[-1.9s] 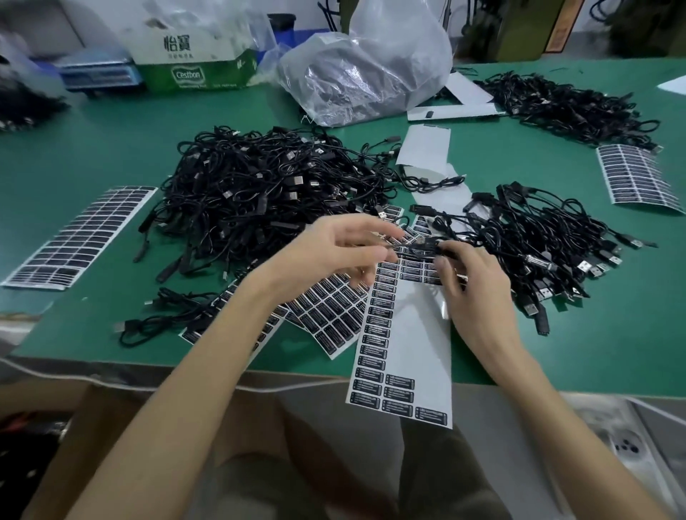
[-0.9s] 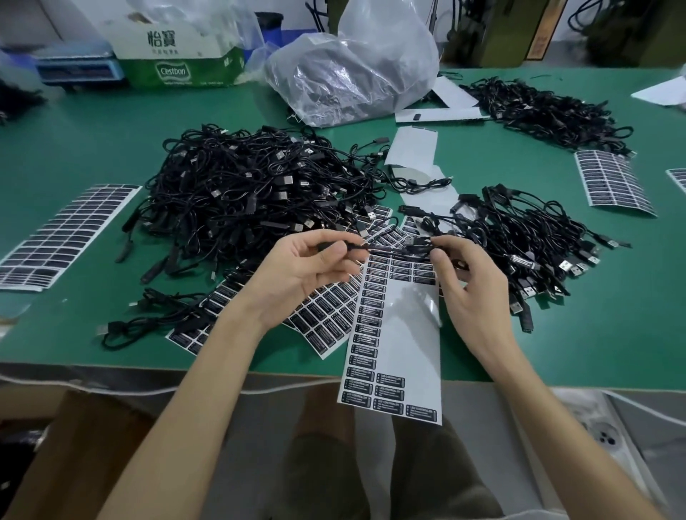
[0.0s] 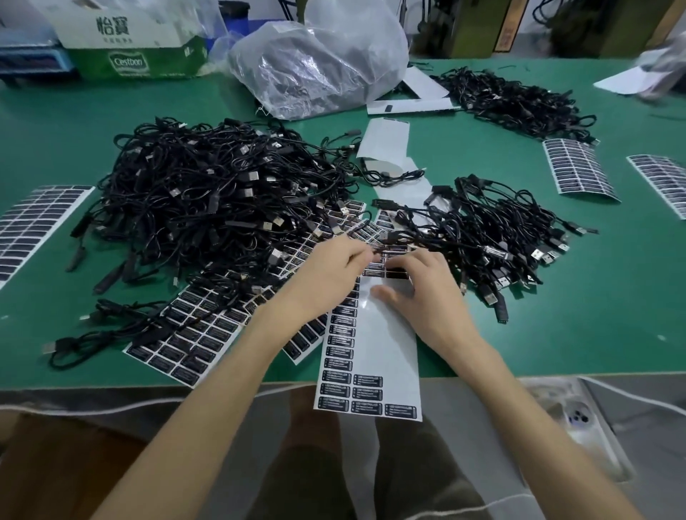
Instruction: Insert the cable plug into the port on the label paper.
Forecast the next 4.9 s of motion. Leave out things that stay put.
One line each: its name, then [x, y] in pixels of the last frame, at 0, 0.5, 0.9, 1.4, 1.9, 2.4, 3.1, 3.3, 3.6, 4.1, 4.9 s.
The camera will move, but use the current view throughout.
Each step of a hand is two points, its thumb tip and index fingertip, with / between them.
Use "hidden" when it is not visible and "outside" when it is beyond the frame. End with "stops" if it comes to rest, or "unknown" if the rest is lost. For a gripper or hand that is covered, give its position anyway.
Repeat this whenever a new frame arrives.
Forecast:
white sheet of black labels: [372, 330] [403, 332] [405, 332] [401, 332] [386, 332] stops
black USB cable: [381, 254] [384, 263] [390, 255] [391, 252] [388, 239] [376, 247] [384, 256] [382, 265] [381, 265] [378, 271] [377, 272]
left hand: [367, 253]/[361, 273] [385, 265]/[386, 265] [391, 264]/[383, 273] [393, 264]/[388, 268] [392, 250]/[377, 265] [376, 238]/[385, 259] [376, 262]/[386, 254] [378, 274]/[387, 261] [378, 276]/[385, 261] [378, 277]/[388, 263] [385, 279]/[388, 264]
right hand: [373, 289]/[387, 265] [381, 284]/[398, 243] [381, 285]/[397, 242] [380, 286]/[395, 246] [390, 274]/[409, 233] [416, 255]/[409, 257] [424, 255]/[415, 254] [416, 260]/[407, 258] [412, 262]/[403, 257] [405, 266]/[396, 264] [403, 268]/[397, 264]

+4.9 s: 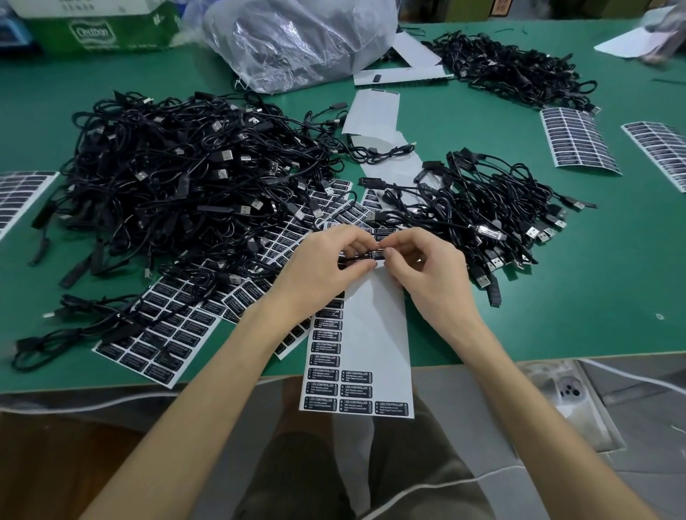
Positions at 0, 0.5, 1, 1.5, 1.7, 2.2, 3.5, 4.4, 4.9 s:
black USB cable: [362, 256] [362, 257] [362, 250] [365, 254] [365, 254] [390, 234] [380, 227] stops
black USB cable: hidden hidden hidden hidden hidden hidden [291, 205] [275, 193] [299, 195]
left hand: [372, 263]/[374, 247] [371, 264]/[375, 248] [370, 254]/[372, 242] [371, 262]/[374, 250] [372, 263]/[372, 250] [366, 244]/[362, 240] [296, 210]/[297, 198] [271, 194]/[273, 187] [291, 194]/[295, 183]
right hand: [390, 251]/[383, 247] [388, 253]/[383, 248] [410, 244]/[393, 243] [388, 243]/[387, 257] [389, 243]/[388, 255] [450, 214]/[435, 231] [407, 246]/[391, 248] [398, 248]/[390, 247] [397, 247]/[388, 248]

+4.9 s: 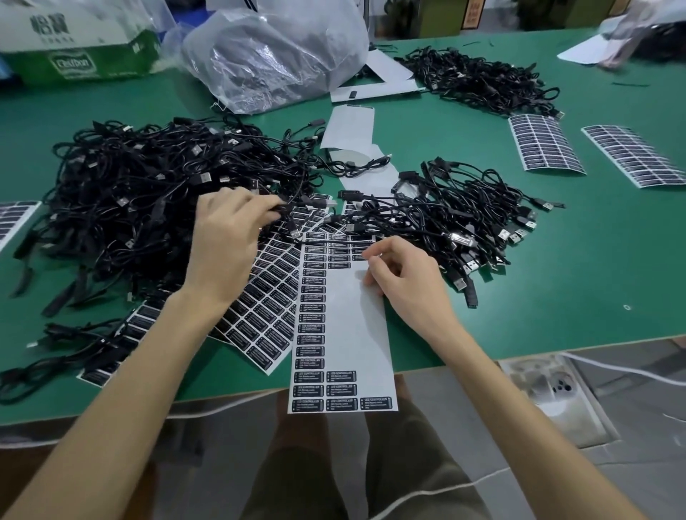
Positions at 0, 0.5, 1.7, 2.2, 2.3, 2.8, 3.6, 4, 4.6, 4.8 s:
white sheet of black labels: [342, 323] [342, 323] [342, 323] [342, 323] [342, 323] [342, 323] [322, 347] [333, 342] [340, 339] [342, 339]
black USB cable: [277, 211] [359, 251] [309, 280] [316, 290] [321, 292] [326, 297] [310, 322] stops
left hand: [268, 211]/[272, 200] [348, 261]/[351, 244] [259, 189]/[274, 194] [316, 221]/[325, 241] [322, 230]/[331, 241] [358, 280]/[352, 244] [341, 279]/[344, 250] [343, 277]/[347, 261] [335, 266]/[337, 266] [338, 271]/[338, 266]
right hand: [374, 256]/[366, 258] [364, 255]/[368, 234] [352, 273]/[356, 262] [334, 287]/[342, 273] [349, 269]/[348, 266] [360, 268]/[357, 248] [337, 288]/[352, 249] [339, 288]/[352, 261] [343, 285]/[356, 274] [342, 285]/[356, 273]

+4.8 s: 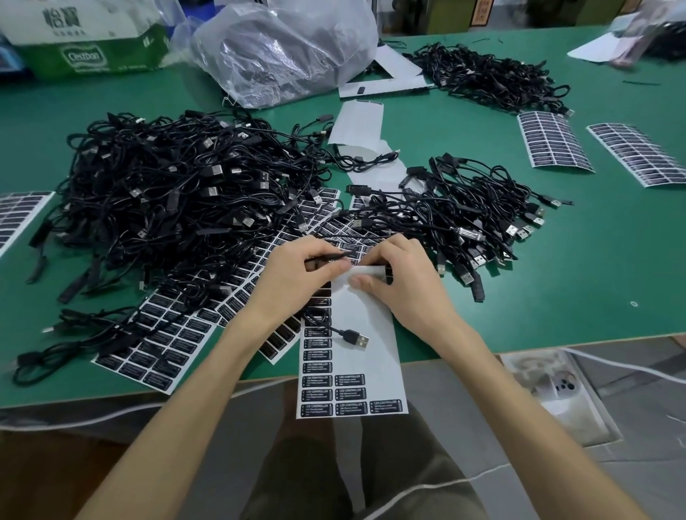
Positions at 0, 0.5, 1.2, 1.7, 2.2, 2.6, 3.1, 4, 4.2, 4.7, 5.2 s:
left hand: [346, 264]/[346, 259] [346, 258]/[345, 260] [337, 245]/[347, 250] [334, 251]/[341, 259] [336, 263]/[349, 255] [333, 262]/[345, 254] [335, 265]/[346, 256] [340, 263]/[345, 261] [341, 263]/[347, 261] [337, 260]/[341, 260] [343, 256]/[345, 266]
right hand: [350, 277]/[363, 266] [363, 270]/[363, 249] [357, 264]/[359, 265] [364, 258]/[366, 266] [365, 259]/[364, 266] [364, 258]/[364, 267] [364, 258]/[364, 267] [359, 261]/[365, 268] [359, 262]/[367, 269] [374, 254]/[363, 251] [372, 257]/[359, 255]

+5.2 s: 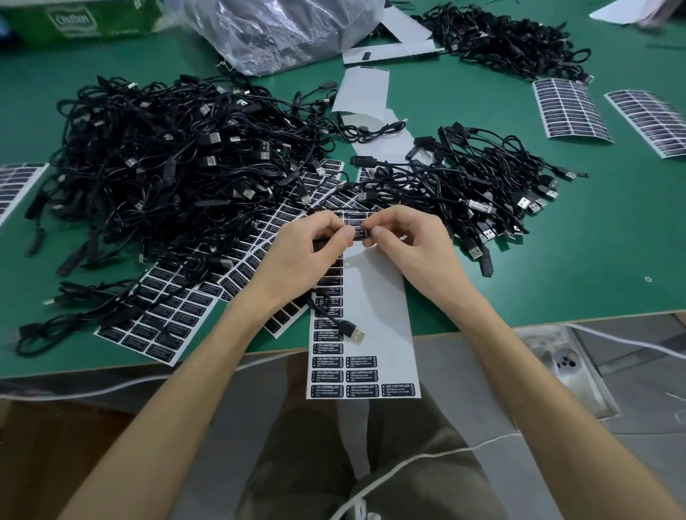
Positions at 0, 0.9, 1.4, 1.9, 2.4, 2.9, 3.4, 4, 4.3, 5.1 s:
black USB cable: [320, 300] [322, 302] [323, 303] [337, 287] [350, 200] [412, 176] [394, 193] hidden hidden hidden
black USB cable: hidden hidden hidden hidden hidden hidden hidden hidden [219, 138] [401, 216]
left hand: [349, 229]/[351, 240] [350, 237]/[350, 247] [355, 241]/[356, 248] [348, 227]/[351, 234] [332, 148]/[342, 158] [414, 147]/[415, 151] [314, 184]/[334, 180] [261, 181]/[237, 155] [224, 152]/[212, 120] [418, 225]/[415, 220]
right hand: [378, 230]/[365, 228] [371, 240]/[362, 232] [364, 237]/[364, 239] [407, 205]/[404, 205] [395, 213]/[388, 207] [402, 207]/[397, 198] [400, 204]/[429, 176] [409, 214]/[409, 194] [410, 215]/[406, 199] [394, 232]/[386, 188]

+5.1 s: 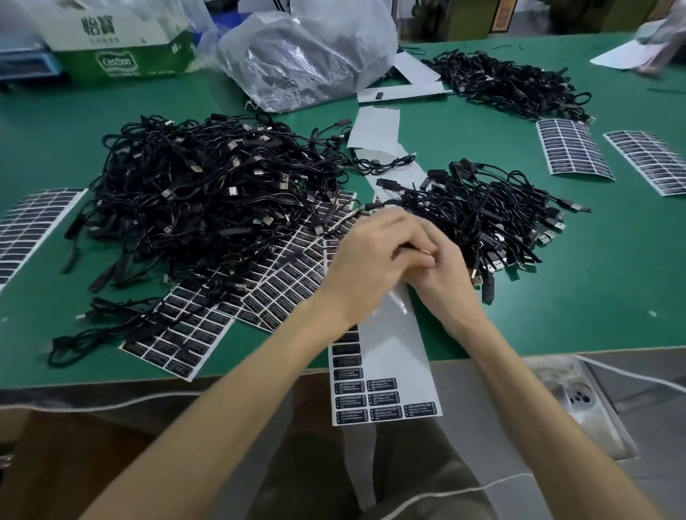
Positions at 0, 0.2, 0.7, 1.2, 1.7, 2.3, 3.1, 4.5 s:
white sheet of black labels: [378, 330] [378, 330] [378, 330] [378, 330] [378, 330] [378, 330] [379, 352] [383, 351]
black USB cable: [407, 248] [409, 243] [377, 256] [377, 243] [378, 239] [355, 271] [333, 324] [336, 324]
left hand: [424, 257]/[421, 252] [424, 257]/[423, 230] [325, 218]/[334, 213] [327, 246]/[322, 213] [342, 274]/[344, 265] [348, 219]/[351, 219] [380, 290]/[370, 248] [369, 262]/[368, 262]
right hand: [401, 262]/[394, 221] [402, 251]/[399, 224] [403, 241]/[418, 212] [414, 233]/[428, 220] [432, 229]/[441, 224] [367, 270]/[381, 247] [378, 274]/[374, 252] [390, 272]/[378, 248]

